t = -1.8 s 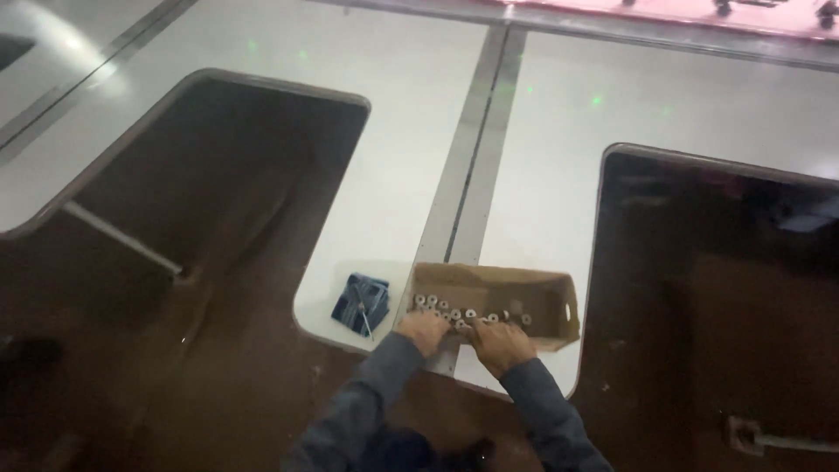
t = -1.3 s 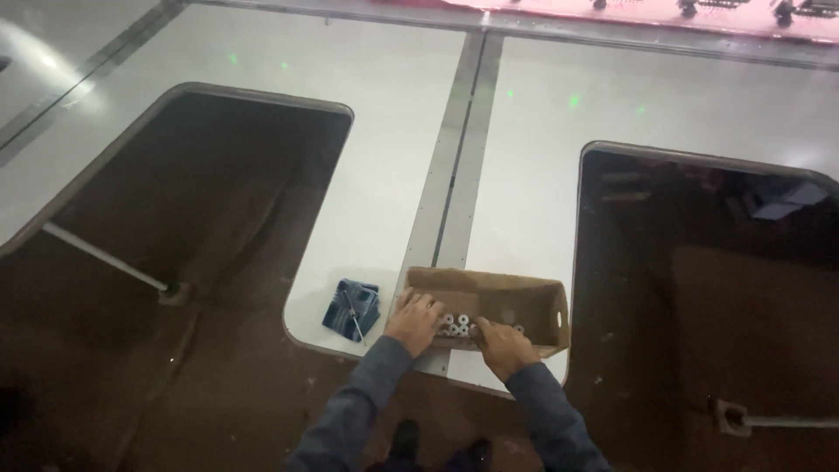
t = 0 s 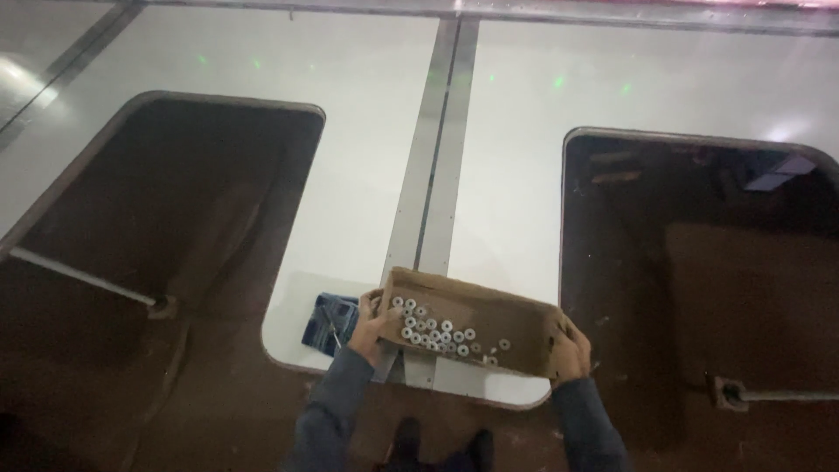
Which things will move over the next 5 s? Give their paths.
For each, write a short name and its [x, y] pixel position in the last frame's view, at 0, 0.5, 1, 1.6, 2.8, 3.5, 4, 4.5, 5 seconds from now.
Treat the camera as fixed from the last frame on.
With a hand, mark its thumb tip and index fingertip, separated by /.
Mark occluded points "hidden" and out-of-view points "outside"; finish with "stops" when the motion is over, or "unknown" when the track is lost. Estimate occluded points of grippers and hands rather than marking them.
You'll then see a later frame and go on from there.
left hand: [401, 307]/[384, 291] [398, 319]/[393, 295] [378, 319]/[372, 292] [375, 335]/[369, 308] [385, 339]/[378, 314] [380, 331]/[371, 305] [377, 331]/[370, 304] [373, 332]/[365, 306] [374, 326]/[372, 296]
right hand: [558, 329]/[551, 316] [556, 324]/[556, 331] [541, 341]/[554, 315] [526, 361]/[547, 305] [546, 353]/[558, 328] [545, 343]/[556, 317] stops

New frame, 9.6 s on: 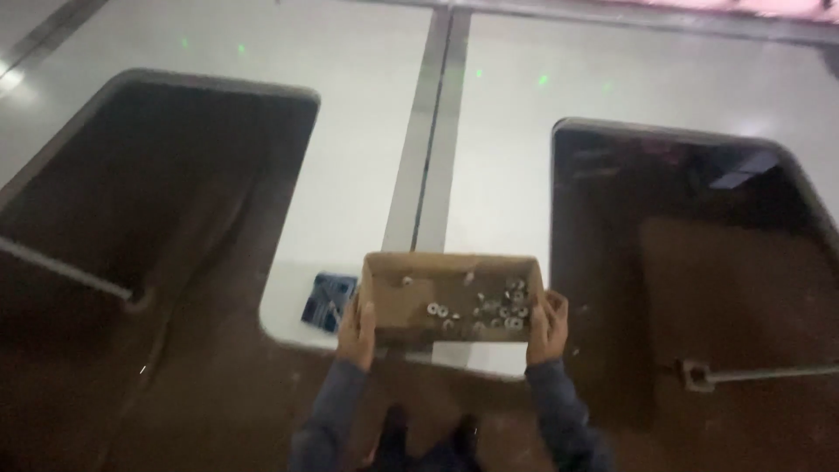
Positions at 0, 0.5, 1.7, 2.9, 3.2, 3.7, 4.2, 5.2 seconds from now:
left hand: [371, 305]/[361, 289] [368, 309]/[363, 283] [377, 306]/[369, 288] [378, 305]/[368, 274] [376, 306]/[366, 278] [379, 303]/[368, 275] [370, 305]/[359, 288] [370, 305]/[364, 281]
right hand: [537, 304]/[543, 295] [537, 312]/[531, 297] [540, 313]/[526, 302] [535, 311]/[544, 297] [534, 313]/[535, 293] [535, 314]/[534, 294] [523, 311]/[524, 297] [523, 315]/[527, 296]

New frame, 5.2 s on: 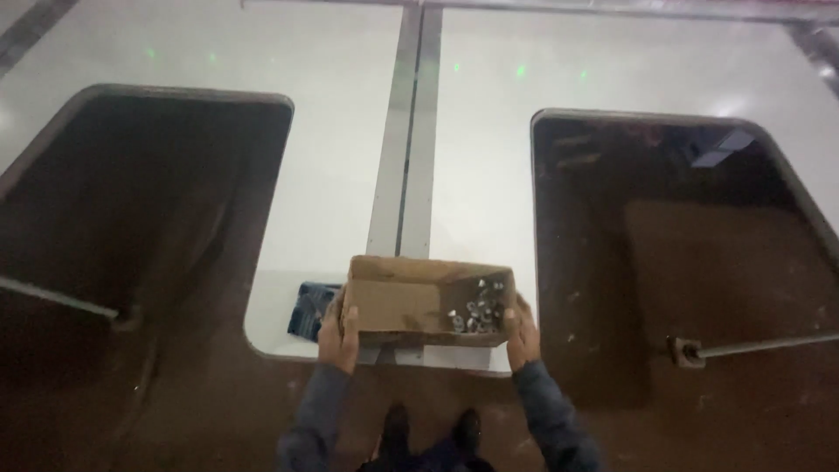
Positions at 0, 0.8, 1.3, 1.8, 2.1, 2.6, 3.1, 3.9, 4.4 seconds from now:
left hand: [354, 312]/[347, 288] [356, 313]/[350, 292] [362, 315]/[351, 290] [365, 312]/[353, 286] [469, 324]/[484, 302] [460, 313]/[473, 298] [465, 287]/[469, 277] [472, 299]/[463, 286] [472, 299]/[466, 285]
right hand: [509, 309]/[513, 289] [509, 319]/[510, 295] [520, 317]/[523, 297] [502, 323]/[513, 302] [503, 322]/[516, 305] [509, 325]/[524, 309] [467, 275]/[467, 275] [488, 275]/[483, 268] [485, 278]/[474, 274]

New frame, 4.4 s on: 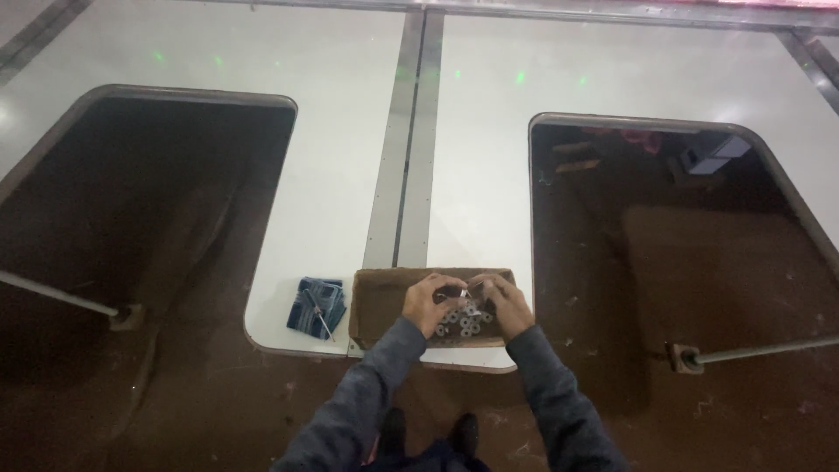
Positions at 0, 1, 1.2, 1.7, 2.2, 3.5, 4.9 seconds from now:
tangle of white thread: [477, 288] [484, 281] [491, 283] [493, 275] [514, 289] [477, 269] [459, 276]
left hand: [469, 297]/[464, 284] [485, 311]/[489, 292] [473, 297]/[470, 287] [458, 313]/[457, 303] [473, 303]/[475, 302] [486, 276]/[486, 265] [455, 288]/[455, 285]
right hand: [483, 277]/[472, 274] [482, 260]/[470, 267] [498, 264]/[486, 266] [502, 264]/[492, 282] [522, 269]/[510, 279] [470, 296]/[462, 265] [445, 299]/[447, 270]

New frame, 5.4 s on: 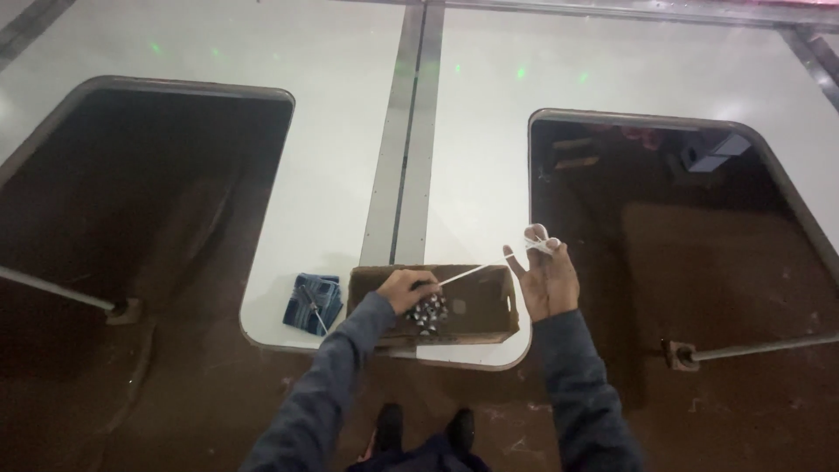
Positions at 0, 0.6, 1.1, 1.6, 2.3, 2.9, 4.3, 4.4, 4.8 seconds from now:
tangle of white thread: [531, 246] [484, 276] [494, 274] [508, 264] [460, 289] [456, 292] [468, 276] [474, 273] [467, 268]
left hand: [441, 285]/[440, 286] [441, 279]/[440, 269] [451, 298]/[454, 292] [429, 291]/[428, 293] [459, 273]/[458, 267] [467, 288]/[458, 281] [440, 282]/[439, 269] [438, 281]/[435, 269] [464, 278]/[462, 261]
right hand: [557, 238]/[548, 247] [479, 264]/[471, 271] [493, 256]/[481, 252] [511, 252]/[506, 259] [462, 292]/[459, 300] [447, 293]/[449, 300] [457, 279]/[458, 272] [461, 274]/[471, 267] [457, 277]/[457, 266]

